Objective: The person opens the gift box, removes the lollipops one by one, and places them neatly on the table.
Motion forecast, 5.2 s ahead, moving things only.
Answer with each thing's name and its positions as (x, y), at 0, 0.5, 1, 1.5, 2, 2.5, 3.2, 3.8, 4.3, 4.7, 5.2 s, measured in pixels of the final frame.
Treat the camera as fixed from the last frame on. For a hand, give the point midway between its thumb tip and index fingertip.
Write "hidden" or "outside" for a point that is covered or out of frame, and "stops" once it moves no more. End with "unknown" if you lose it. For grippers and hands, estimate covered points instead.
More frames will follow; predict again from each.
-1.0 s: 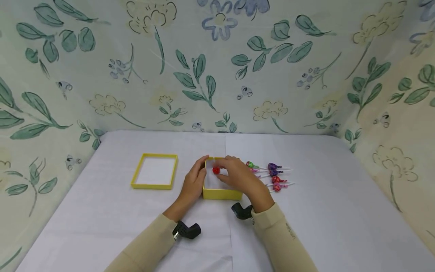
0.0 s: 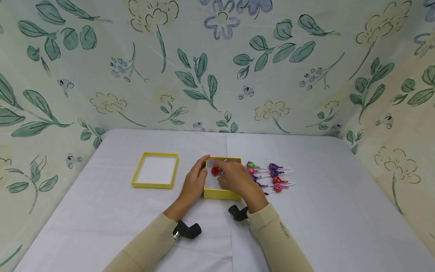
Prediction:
red lollipop: (215, 171) (217, 172) (215, 177) (214, 177) (214, 172) (217, 167) (237, 161) (262, 174) (271, 181) (277, 184) (279, 192)
right hand: (219, 173) (220, 174) (219, 179) (218, 180) (217, 176) (220, 170) (241, 165) (264, 178) (275, 186) (281, 189) (284, 198)

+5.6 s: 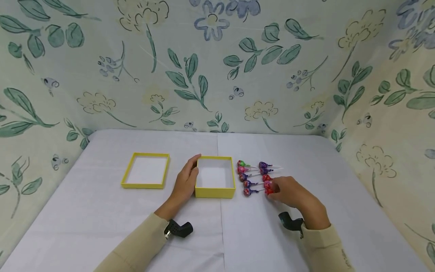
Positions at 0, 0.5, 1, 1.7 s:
right hand: (274, 197) (273, 197) (274, 195) (274, 184)

